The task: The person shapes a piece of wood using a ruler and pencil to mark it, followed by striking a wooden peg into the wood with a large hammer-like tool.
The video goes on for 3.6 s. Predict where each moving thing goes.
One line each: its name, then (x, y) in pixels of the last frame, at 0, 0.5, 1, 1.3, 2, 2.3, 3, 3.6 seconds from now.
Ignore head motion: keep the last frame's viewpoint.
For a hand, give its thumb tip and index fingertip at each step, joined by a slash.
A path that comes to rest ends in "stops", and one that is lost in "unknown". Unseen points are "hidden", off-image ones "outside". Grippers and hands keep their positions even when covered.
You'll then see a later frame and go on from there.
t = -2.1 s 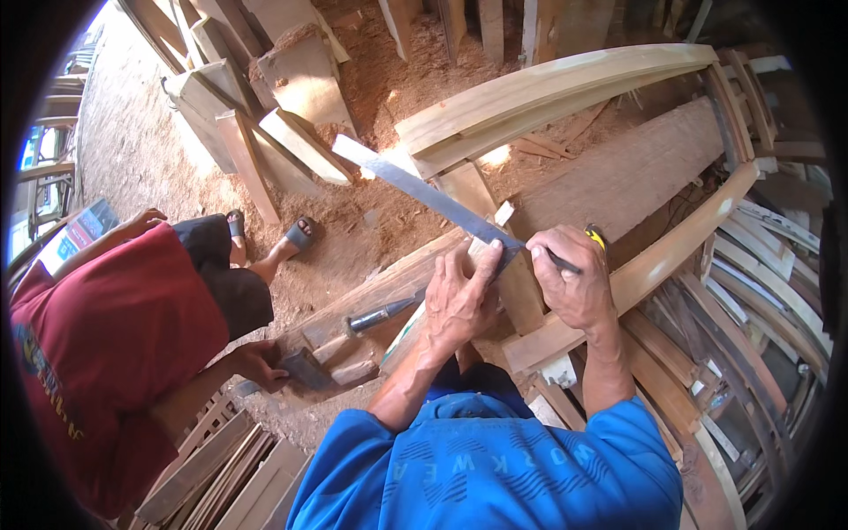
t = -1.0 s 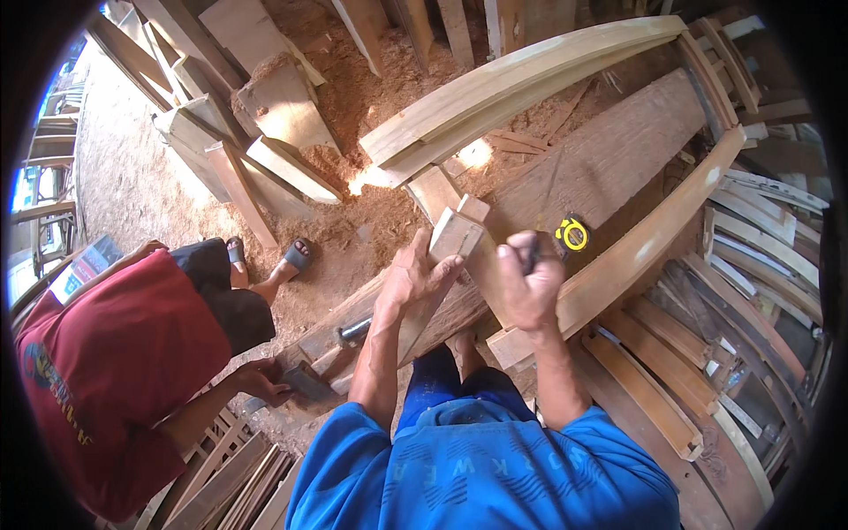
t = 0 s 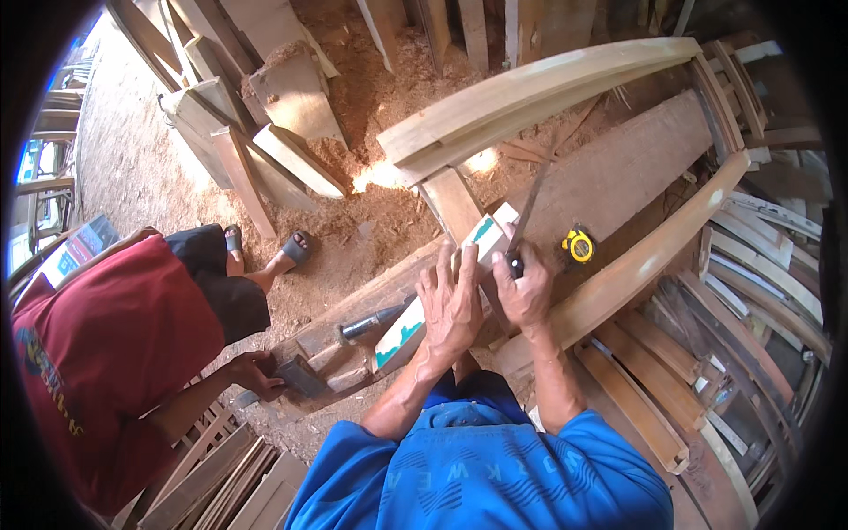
steel try square: (527, 209) (593, 263) (444, 233) (436, 227) (440, 219) stops
dark pencil: (515, 265) hidden hidden hidden hidden hidden hidden (514, 237)
left hand: (469, 285)/(468, 246) (462, 292)/(474, 256) (484, 290)/(455, 250) (487, 300)/(480, 254) (489, 291)/(487, 252) stops
right hand: (499, 252)/(509, 227) (568, 257)/(573, 235) (497, 272)/(495, 265) (491, 269)/(491, 268) (491, 268)/(491, 268) (492, 268)/(492, 268) (534, 250)/(532, 241) (508, 236)/(504, 227)

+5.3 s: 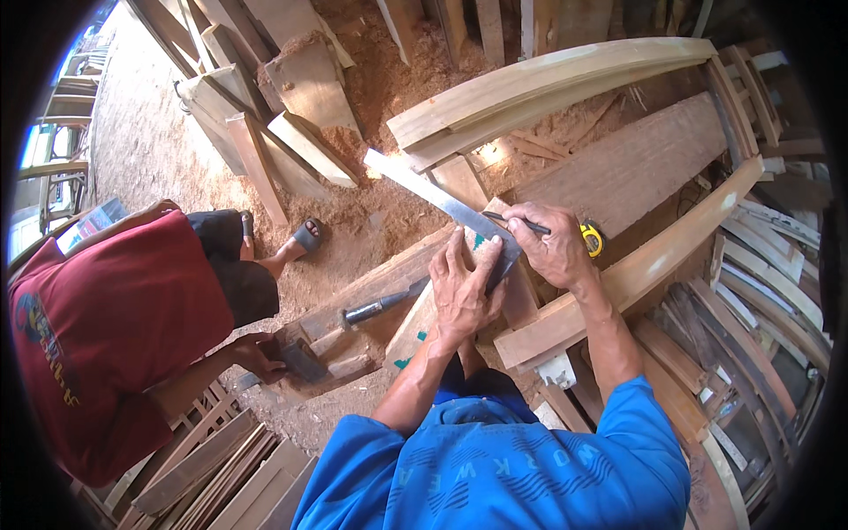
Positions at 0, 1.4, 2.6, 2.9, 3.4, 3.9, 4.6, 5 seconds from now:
steel try square: (448, 204) (438, 198) (438, 198) (445, 203) (481, 202) (645, 217) (614, 195) (590, 202)
dark pencil: (522, 223) (523, 231) (522, 232) (544, 244) (614, 277) (675, 310) (565, 209) (556, 211)
short wood piece with green paint marks: (435, 294) (433, 299) (431, 299) (433, 302) (442, 292) (439, 287) (424, 298) (421, 311)
left hand: (499, 283)/(497, 241) (502, 283)/(502, 242) (502, 284)/(503, 241) (501, 285)/(501, 244) (492, 294)/(459, 244) (445, 289)/(440, 255) (449, 303)/(434, 273) (445, 314)/(430, 284)
right hand: (515, 223)/(508, 213) (503, 220)/(495, 217) (500, 223)/(497, 218) (527, 241)/(531, 240) (543, 245)/(540, 252) (665, 288)/(646, 282) (559, 224)/(578, 216) (552, 230)/(559, 219)

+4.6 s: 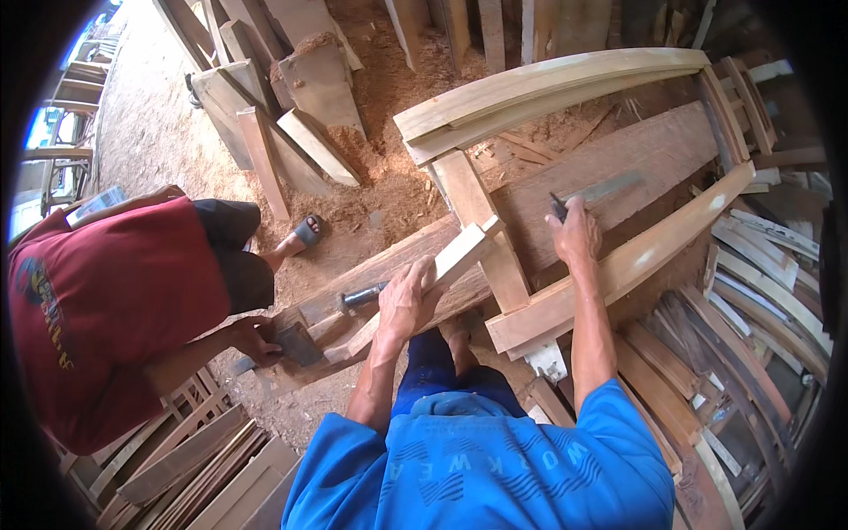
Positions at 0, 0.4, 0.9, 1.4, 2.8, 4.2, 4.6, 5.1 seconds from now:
steel try square: (603, 189) (581, 198) (572, 202) stops
short wood piece with green paint marks: (421, 282) (417, 297) (394, 336) (355, 395) (241, 365) (254, 349) (321, 308) (358, 300)
chisel with round dark handle: (364, 295) (364, 295) (364, 295) (364, 295) (364, 295) (410, 355) (416, 456) (461, 448)
heavy hammer-like hatchet: (289, 347) (289, 347) (289, 347) (289, 347) (298, 364) (414, 323) (421, 429) (482, 420)
left hand: (445, 288)/(431, 259) (441, 299)/(427, 270) (419, 336)/(405, 309) (375, 389)/(353, 370) (255, 365)/(244, 344) (282, 342)/(272, 315) (369, 300)/(375, 288) (384, 298)/(394, 284)
right hand: (551, 218)/(570, 211) (545, 226)/(551, 216) (528, 234)/(536, 225) (395, 285)/(398, 266) (297, 379)/(302, 366) (416, 337)/(428, 331) (422, 435)/(433, 429) (468, 425)/(477, 418)

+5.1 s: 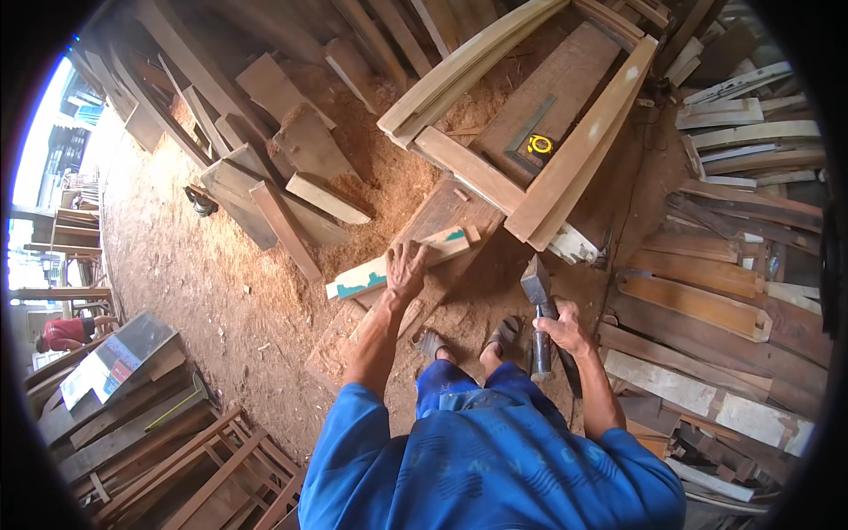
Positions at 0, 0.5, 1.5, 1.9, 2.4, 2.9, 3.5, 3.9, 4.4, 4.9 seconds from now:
chisel with round dark handle: (542, 344) (573, 349) (573, 346) (581, 342) (586, 334) (538, 280) (456, 164) (471, 170) (462, 174) (482, 191)
heavy hammer-like hatchet: (543, 298) (571, 306) (574, 305) (586, 298) (603, 290) (543, 221) (594, 176) (608, 175) (611, 177) (610, 185)
left hand: (422, 267)/(425, 247) (464, 313)/(453, 298) (480, 420)/(484, 408) (417, 327)/(418, 318) (377, 299)/(406, 304) (499, 279)/(529, 231) (479, 163)/(471, 168) (484, 174)/(477, 168) (485, 170)/(475, 173) (497, 184)/(486, 182)
right hand: (537, 323)/(543, 318) (571, 330)/(573, 323) (565, 328)/(570, 324) (574, 315)/(576, 316) (578, 301)/(577, 298) (537, 241)/(531, 243) (569, 208)/(566, 205) (592, 215)/(587, 212) (607, 210)/(605, 195) (605, 217)/(606, 199)

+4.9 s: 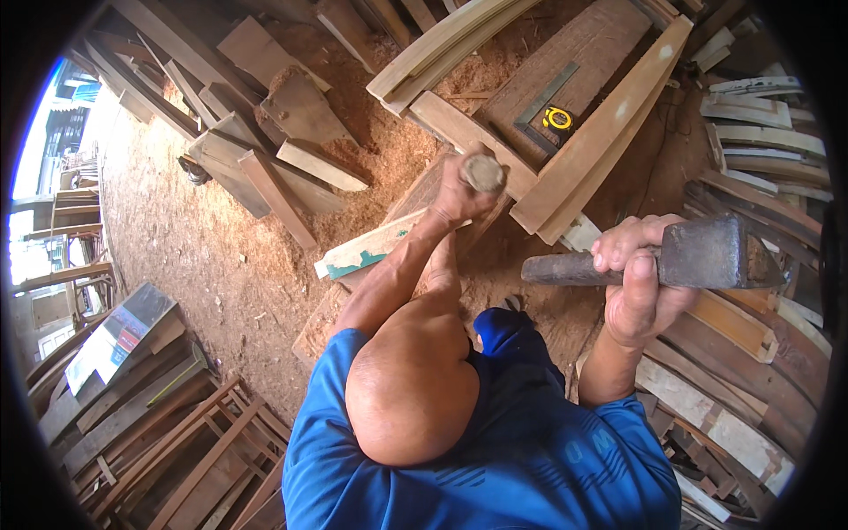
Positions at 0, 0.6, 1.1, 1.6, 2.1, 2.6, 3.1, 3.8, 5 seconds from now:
chisel with round dark handle: (480, 176) (470, 166) (470, 175) (467, 169) (465, 171) (469, 174) (474, 176) (444, 146) (463, 144)
heavy hammer-like hatchet: (676, 258) (685, 266) (705, 250) (717, 222) (661, 132) (558, 123) (546, 135) (550, 160) (654, 195)
left hand: (500, 167)/(486, 163) (498, 170)/(484, 166) (498, 177)/(484, 171) (493, 173)/(480, 167) (492, 173)/(480, 166) (494, 176)/(483, 172) (497, 177)/(487, 171) (469, 140)/(458, 138) (495, 141)/(479, 145)
right hand: (642, 262)/(645, 230) (642, 266)/(643, 230) (666, 243)/(657, 212) (663, 200)/(647, 190) (584, 138)/(591, 144) (547, 153)/(551, 138) (540, 163)/(548, 160) (520, 195)/(522, 181) (591, 202)/(597, 181)

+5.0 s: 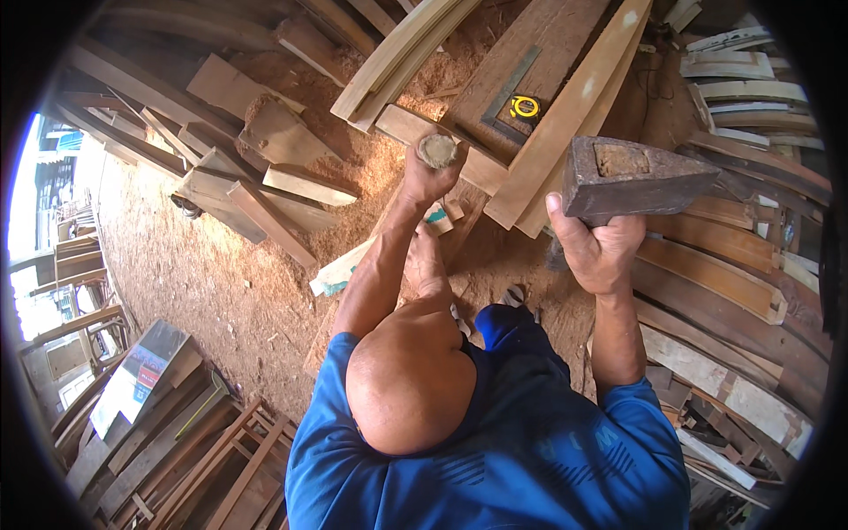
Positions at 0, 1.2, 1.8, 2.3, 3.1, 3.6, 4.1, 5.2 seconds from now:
chisel with round dark handle: (436, 154) (446, 149) (453, 150) (464, 159) (423, 160) (427, 172) (453, 181) (449, 166)
heavy hammer-like hatchet: (623, 188) (610, 151) (605, 143) (507, 145) (541, 158) (607, 141) (518, 120) (677, 131)
left hand: (468, 146)/(452, 152) (472, 142)/(459, 144) (480, 150)/(470, 147) (490, 165)/(488, 141) (450, 149)/(437, 157) (458, 162)/(444, 167) (476, 177)/(464, 176) (474, 161)/(461, 164)
right hand: (557, 204)/(560, 182) (549, 165)/(553, 146) (538, 158)/(543, 143) (510, 170)/(510, 156) (503, 197)/(503, 173) (538, 164)/(542, 143) (503, 157)/(507, 143) (596, 113)/(609, 108)

